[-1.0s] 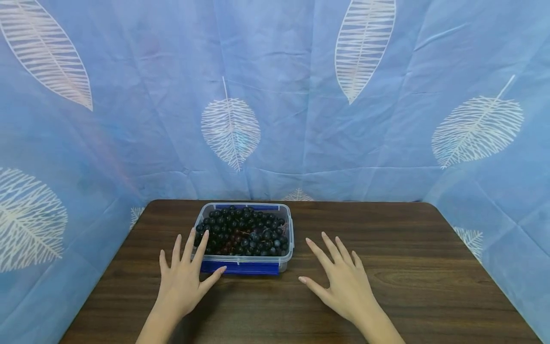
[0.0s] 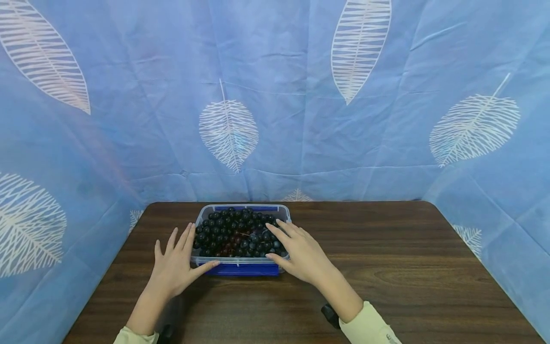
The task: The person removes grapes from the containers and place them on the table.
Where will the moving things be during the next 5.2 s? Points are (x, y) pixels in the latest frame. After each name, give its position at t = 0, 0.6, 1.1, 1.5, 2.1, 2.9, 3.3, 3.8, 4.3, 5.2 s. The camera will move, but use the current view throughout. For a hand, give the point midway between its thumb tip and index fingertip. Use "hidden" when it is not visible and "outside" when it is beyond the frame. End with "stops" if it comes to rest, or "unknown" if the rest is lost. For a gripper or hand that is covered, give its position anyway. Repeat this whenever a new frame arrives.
small bunch of dusky blue grapes: (265, 238) (265, 238) (265, 238) (262, 239) (264, 238) (269, 231) (275, 228) (283, 224) (290, 220) (301, 216)
right hand: (273, 240) (259, 240) (260, 242) (261, 244) (262, 244) (265, 233) (268, 228) (277, 224) (283, 221) (298, 216)

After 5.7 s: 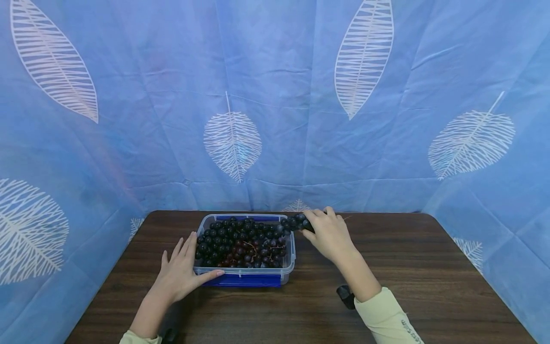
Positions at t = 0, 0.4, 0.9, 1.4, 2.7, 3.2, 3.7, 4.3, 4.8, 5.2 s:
small bunch of dusky blue grapes: (310, 225) (315, 225) (319, 225) (322, 228) (325, 237) (325, 241) stops
right hand: (308, 223) (314, 222) (320, 223) (324, 225) (326, 235) (325, 237) (327, 240) (328, 241) (329, 238) (329, 236)

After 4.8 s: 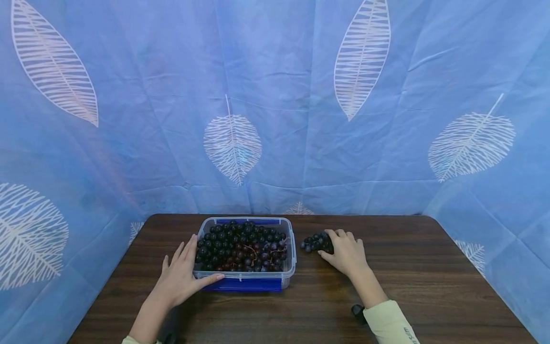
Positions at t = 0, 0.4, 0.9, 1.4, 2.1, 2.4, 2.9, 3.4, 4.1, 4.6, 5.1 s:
right hand: (329, 241) (330, 239) (324, 235) (315, 231) (296, 229) (287, 228) (274, 227) (262, 227) (249, 228) (240, 229) (233, 231)

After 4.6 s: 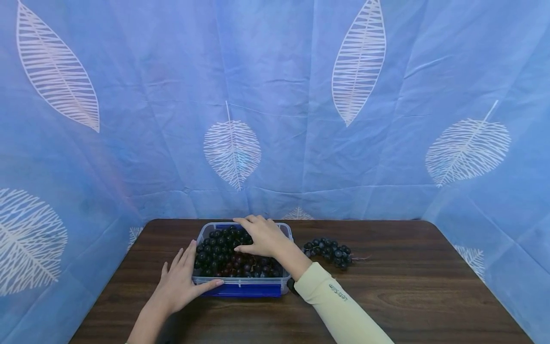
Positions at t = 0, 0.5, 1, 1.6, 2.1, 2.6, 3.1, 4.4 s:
right hand: (239, 233) (232, 236) (223, 235) (220, 242) (221, 248) (220, 254) (224, 252) (222, 250)

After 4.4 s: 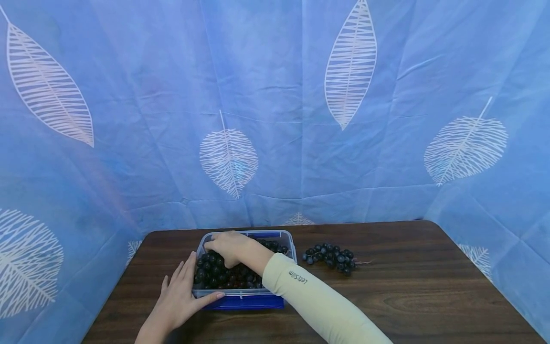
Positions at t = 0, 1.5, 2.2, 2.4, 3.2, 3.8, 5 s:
large bunch of glossy black grapes: (221, 263) (222, 262) (224, 259) (225, 258) (230, 254) (235, 248) (233, 241)
right hand: (222, 259) (227, 253) (228, 250) (230, 248) (234, 241) (238, 234) (241, 226)

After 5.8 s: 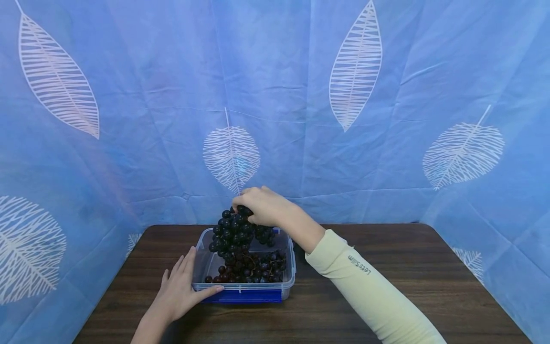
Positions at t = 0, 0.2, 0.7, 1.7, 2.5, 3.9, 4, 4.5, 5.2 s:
large bunch of glossy black grapes: (239, 232) (241, 231) (245, 230) (261, 229) (274, 224) (317, 236) (320, 237) (338, 238) (359, 237)
right hand: (247, 218) (250, 217) (255, 216) (274, 215) (288, 207) (332, 217) (336, 218) (353, 219) (372, 221)

